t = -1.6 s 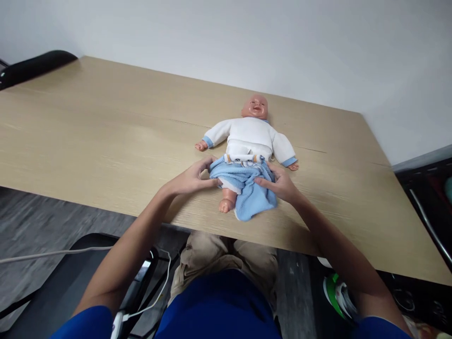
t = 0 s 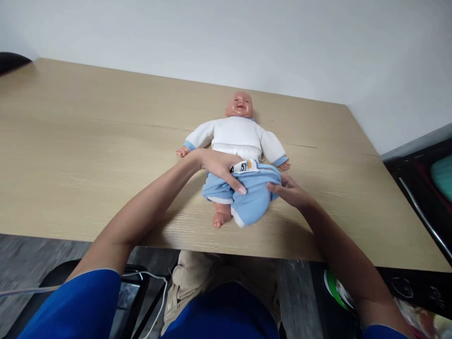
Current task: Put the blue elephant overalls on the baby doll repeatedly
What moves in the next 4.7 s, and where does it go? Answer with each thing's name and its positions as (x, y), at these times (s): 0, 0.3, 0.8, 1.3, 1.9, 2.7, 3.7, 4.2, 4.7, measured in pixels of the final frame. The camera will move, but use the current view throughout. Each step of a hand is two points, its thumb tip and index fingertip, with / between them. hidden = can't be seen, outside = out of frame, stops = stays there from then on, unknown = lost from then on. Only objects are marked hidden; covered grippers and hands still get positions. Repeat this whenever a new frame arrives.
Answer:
blue elephant overalls: (245, 188) (246, 189) (247, 187) (250, 183) (251, 191) (248, 210) (248, 195) (240, 183) (236, 178)
left hand: (246, 197)/(247, 191) (249, 195)/(250, 190) (238, 203)/(246, 194) (259, 183)/(256, 185) (260, 190)/(260, 188) (236, 205)/(254, 194) (239, 200)/(245, 185) (222, 177)/(217, 173) (219, 157)/(212, 164)
right hand: (262, 186)/(257, 187) (263, 199)/(252, 194) (270, 194)/(253, 191) unknown

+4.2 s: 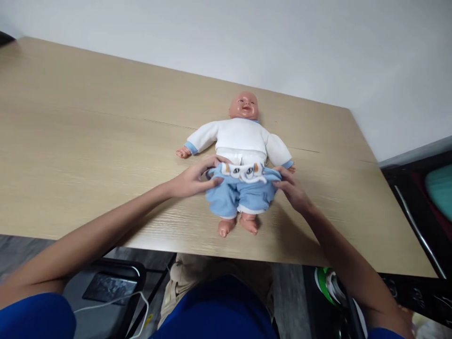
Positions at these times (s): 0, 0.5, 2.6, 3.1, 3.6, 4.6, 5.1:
blue elephant overalls: (243, 187) (238, 181) (241, 173) (238, 171) stops
left hand: (225, 181)/(220, 176) (222, 160)/(214, 165) (212, 158)/(216, 152) (208, 153)/(210, 154) (208, 146)/(212, 150) (216, 137)/(214, 145) (212, 140)/(213, 148)
right hand: (269, 182)/(270, 182) (262, 172)/(257, 168) (268, 168)/(264, 164) (261, 164)/(257, 157) unknown

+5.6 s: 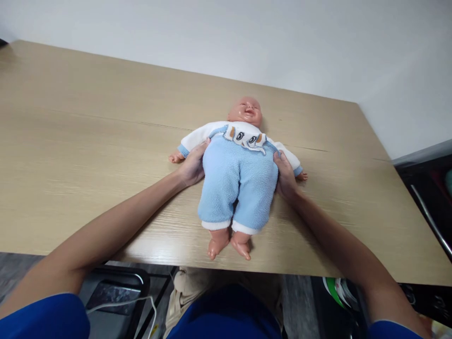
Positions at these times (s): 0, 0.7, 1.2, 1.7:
left hand: (211, 138)/(214, 149) (225, 139)/(217, 144) (219, 150)/(211, 156) unknown
right hand: (273, 151)/(269, 154) (267, 148)/(271, 155) (267, 162)/(269, 169) (275, 153)/(270, 152)

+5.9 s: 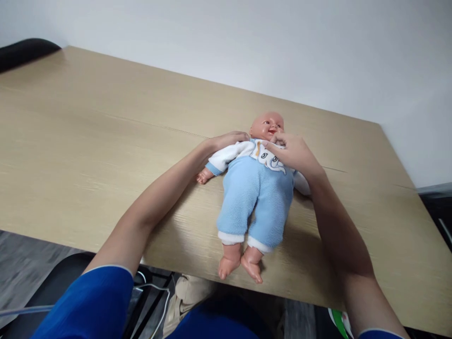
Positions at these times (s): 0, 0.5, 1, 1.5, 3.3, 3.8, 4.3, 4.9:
left hand: (249, 143)/(246, 145) (239, 166)/(239, 156) (231, 164)/(234, 151) (284, 167)/(282, 156) (287, 157)/(285, 155) (279, 152)/(286, 147) (280, 154)/(286, 151) (250, 145)/(246, 142)
right hand: (261, 143)/(271, 152) (258, 145)/(269, 155) (258, 146)/(268, 154) (303, 193)/(309, 183) unknown

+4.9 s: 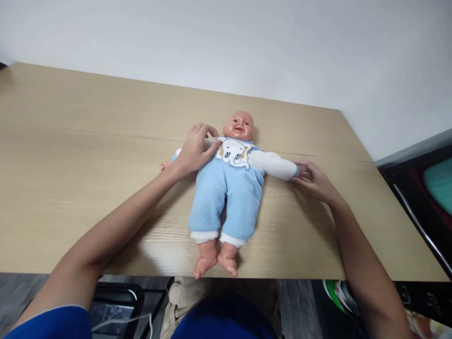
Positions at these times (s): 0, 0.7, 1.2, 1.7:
left hand: (220, 143)/(216, 140) (216, 165)/(214, 162) (214, 161)/(209, 163) (210, 151)/(203, 156)
right hand: (289, 178)/(292, 165) (238, 164)/(245, 167) (246, 167)/(255, 175) (273, 173)/(276, 167)

